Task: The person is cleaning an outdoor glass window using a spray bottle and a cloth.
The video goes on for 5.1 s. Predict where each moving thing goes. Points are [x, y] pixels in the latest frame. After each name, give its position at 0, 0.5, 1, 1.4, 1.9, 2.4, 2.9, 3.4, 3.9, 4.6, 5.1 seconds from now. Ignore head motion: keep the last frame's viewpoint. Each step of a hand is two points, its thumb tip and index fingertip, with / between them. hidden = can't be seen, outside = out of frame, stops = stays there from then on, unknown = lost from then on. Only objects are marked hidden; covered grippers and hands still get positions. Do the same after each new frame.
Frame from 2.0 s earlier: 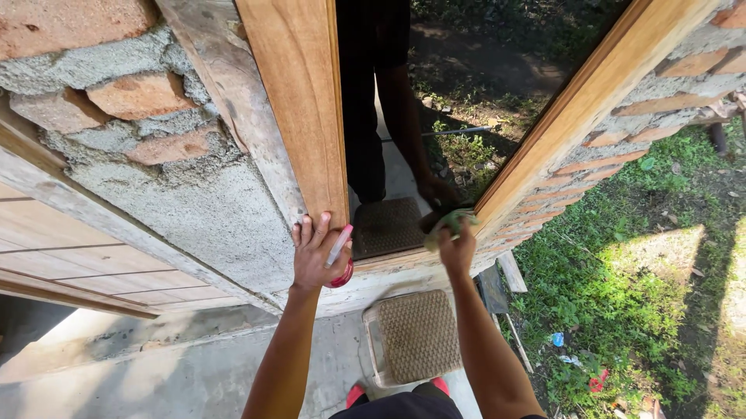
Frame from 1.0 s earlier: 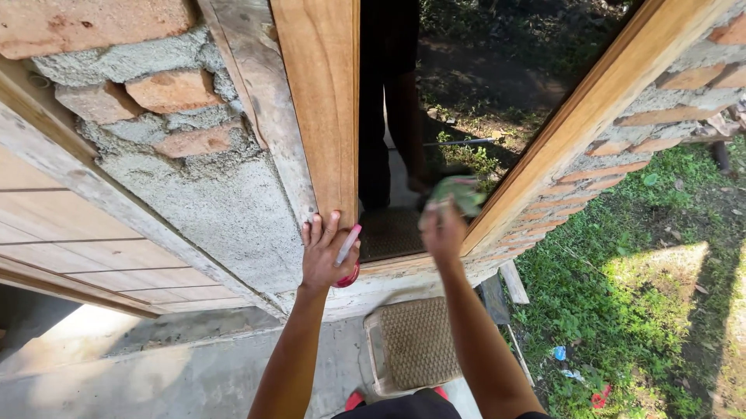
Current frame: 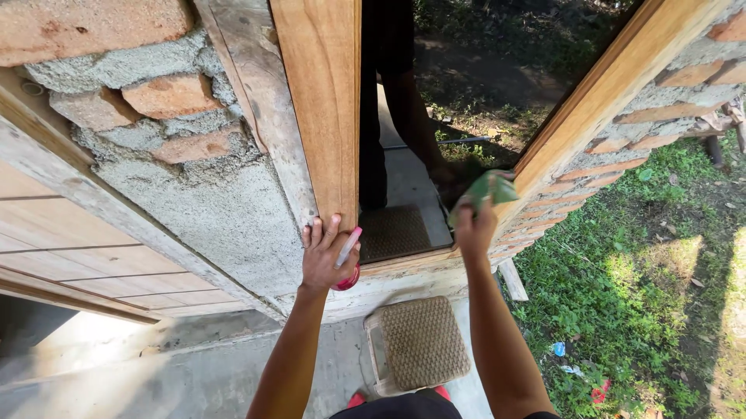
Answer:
pink spray bottle: [347, 268] [349, 268] [345, 266] [338, 267] [338, 268] [344, 265] [368, 259] [386, 257] [403, 266] [385, 282] [351, 283]
green patterned cloth: [485, 193] [400, 205] [377, 197] [374, 208] [375, 232] [382, 201] [481, 188] [475, 204] [461, 214] [471, 199] [397, 207]
left hand: [355, 245]/[353, 235] [356, 247]/[358, 229] [350, 245]/[352, 231] [350, 245]/[353, 230] [348, 244]/[350, 229] [351, 243]/[353, 226] [371, 237]/[370, 222] [384, 235]/[381, 224] [398, 244]/[391, 238] [382, 260]/[376, 249] [350, 260]/[346, 248]
right hand: [468, 202]/[472, 187] [378, 218]/[393, 191] [364, 215]/[364, 185] [366, 225]/[361, 199] [362, 246]/[362, 221] [369, 220]/[370, 191] [470, 192]/[472, 173] [469, 207]/[470, 195] [454, 219]/[460, 207] [461, 207]/[477, 180] [386, 223]/[393, 192]

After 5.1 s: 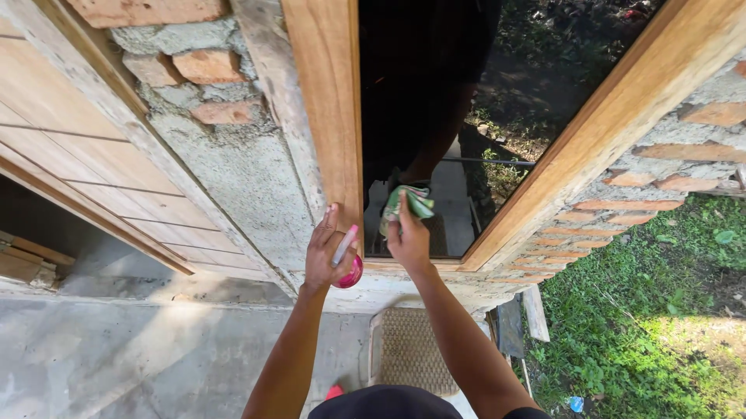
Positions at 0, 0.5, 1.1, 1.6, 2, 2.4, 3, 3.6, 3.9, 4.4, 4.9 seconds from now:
pink spray bottle: [349, 265] [347, 266] [359, 270] [339, 270] [329, 270] [348, 269] [343, 271] [337, 269] [349, 270] [341, 270] [336, 271]
green patterned cloth: [407, 205] [382, 214] [476, 220] [428, 215] [384, 214] [433, 218] [424, 214] [404, 218] [452, 224] [442, 226] [386, 222]
left hand: [352, 244]/[351, 232] [353, 247]/[354, 236] [366, 249]/[365, 245] [344, 253]/[344, 245] [335, 250]/[335, 240] [352, 248]/[352, 239] [346, 251]/[345, 241] [340, 251]/[342, 242] [354, 251]/[353, 242] [345, 251]/[345, 243] [340, 254]/[341, 242]
right hand: [394, 217]/[405, 189] [375, 231]/[373, 204] [465, 226]/[481, 205] [417, 224]/[433, 201] [372, 230]/[375, 201] [419, 231]/[428, 206] [410, 224]/[429, 201] [395, 234]/[395, 208] [439, 234]/[448, 213] [425, 236]/[445, 214] [382, 239]/[380, 212]

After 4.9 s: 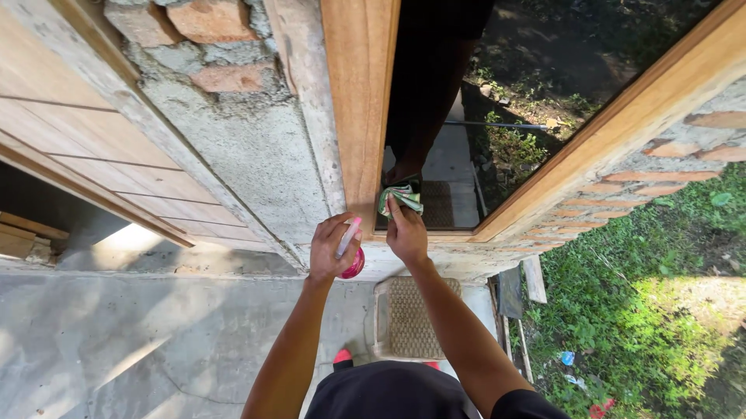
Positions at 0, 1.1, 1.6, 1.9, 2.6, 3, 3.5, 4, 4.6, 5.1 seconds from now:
pink spray bottle: [352, 257] [343, 259] [357, 252] [368, 247] [397, 249] [365, 249] [375, 245] [418, 241] [438, 243] [393, 247]
green patterned cloth: [400, 201] [393, 205] [396, 195] [448, 195] [511, 178] [401, 172] [402, 161] [502, 165] [519, 184] [482, 167]
left hand: [355, 238]/[356, 227] [347, 237]/[344, 226] [363, 232]/[361, 218] [370, 228]/[370, 216] [402, 229]/[400, 222] [369, 228]/[367, 214] [380, 222]/[376, 211] [424, 220]/[423, 213] [441, 224]/[440, 215] [395, 227]/[395, 216]
right hand: [394, 219]/[393, 191] [383, 224]/[385, 197] [385, 212]/[387, 185] [434, 209]/[443, 183] [490, 190]/[510, 159] [390, 190]/[394, 159] [391, 183]/[391, 148] [485, 179]/[499, 147] [506, 191]/[515, 170] [467, 179]/[487, 143]

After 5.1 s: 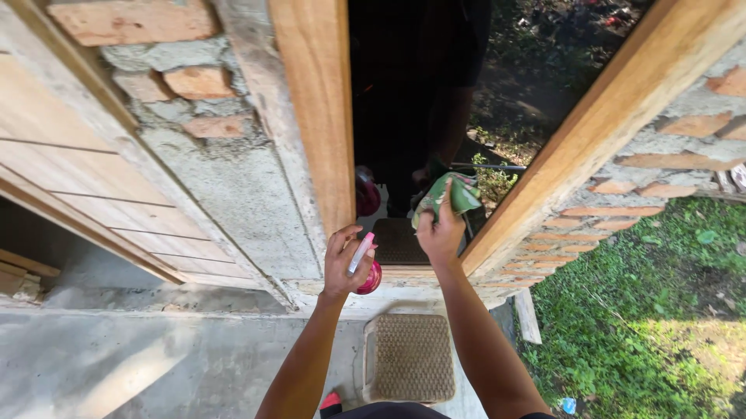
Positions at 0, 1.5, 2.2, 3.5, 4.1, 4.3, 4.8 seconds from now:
pink spray bottle: [367, 272] [387, 301] [397, 274] [411, 282] [405, 284] stops
green patterned cloth: [446, 198] [404, 250] [391, 231] [403, 245] [401, 246] [400, 244] [392, 251]
left hand: [369, 253]/[369, 243] [382, 265]/[392, 254] [408, 271]/[401, 242] [399, 266]/[404, 257] [394, 258]/[400, 253] [392, 258]/[401, 251] [391, 259]/[394, 247]
right hand: [434, 209]/[450, 176] [422, 260]/[415, 246] [387, 281]/[405, 238] [409, 257]/[415, 252] [402, 265]/[402, 256] [403, 266]/[402, 253] [401, 265]/[398, 251]

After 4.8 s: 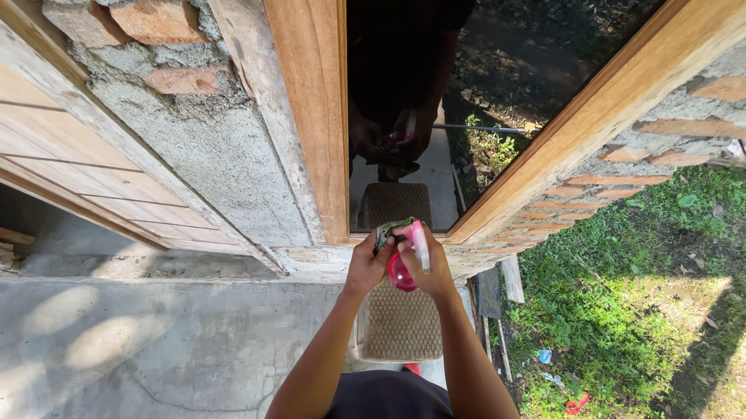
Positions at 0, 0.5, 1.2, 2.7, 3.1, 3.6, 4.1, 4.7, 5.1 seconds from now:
pink spray bottle: [404, 264] [407, 265] [410, 268] [425, 261] [419, 259] [439, 246] [520, 251] [519, 252] [449, 252]
green patterned cloth: [393, 232] [401, 233] [399, 240] [388, 234] [377, 238] [385, 160] [447, 175] [356, 137] [359, 151]
left hand: [391, 240]/[394, 227] [395, 253]/[401, 226] [402, 244]/[406, 229] [379, 233]/[381, 223] [356, 226]/[366, 218] [396, 176]/[383, 145] [471, 203]/[487, 168] [374, 152]/[363, 116] [377, 168]/[376, 136]
right hand: [402, 248]/[399, 233] [404, 245]/[406, 236] [409, 243]/[409, 233] [418, 242]/[419, 222] [418, 231]/[419, 219] [433, 215]/[434, 202] [551, 221]/[531, 202] [543, 221]/[534, 208] [465, 223]/[464, 208]

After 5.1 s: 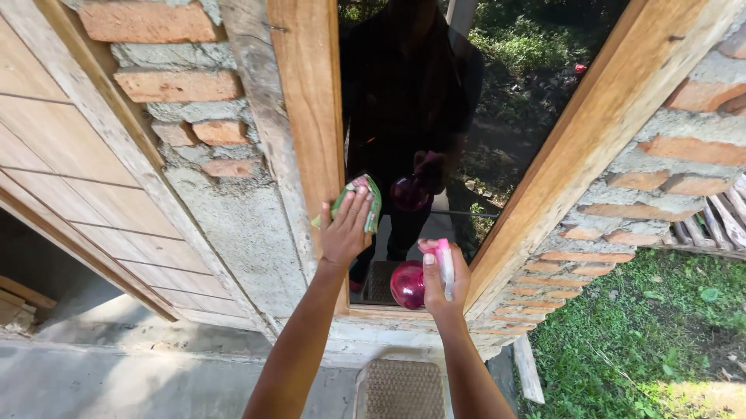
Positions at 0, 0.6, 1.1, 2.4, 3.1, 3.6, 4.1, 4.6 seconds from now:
pink spray bottle: [416, 279] [379, 296] [452, 285] [537, 270] [525, 272] [505, 255] [472, 231] [488, 253]
green patterned cloth: [353, 205] [356, 215] [358, 216] [477, 172] [479, 185] [499, 148] [368, 128] [511, 135]
left hand: [367, 218]/[367, 194] [369, 232]/[371, 206] [380, 227]/[369, 199] [498, 206]/[522, 163] [509, 216]/[519, 174] [525, 177]/[546, 129] [406, 146]/[380, 101] [541, 166]/[554, 115]
right hand: [427, 255]/[428, 246] [381, 270]/[384, 264] [471, 258]/[473, 253] [542, 232]/[524, 219] [539, 236]/[518, 221] [539, 225]/[516, 209] [510, 203]/[495, 189] [526, 217]/[520, 196]

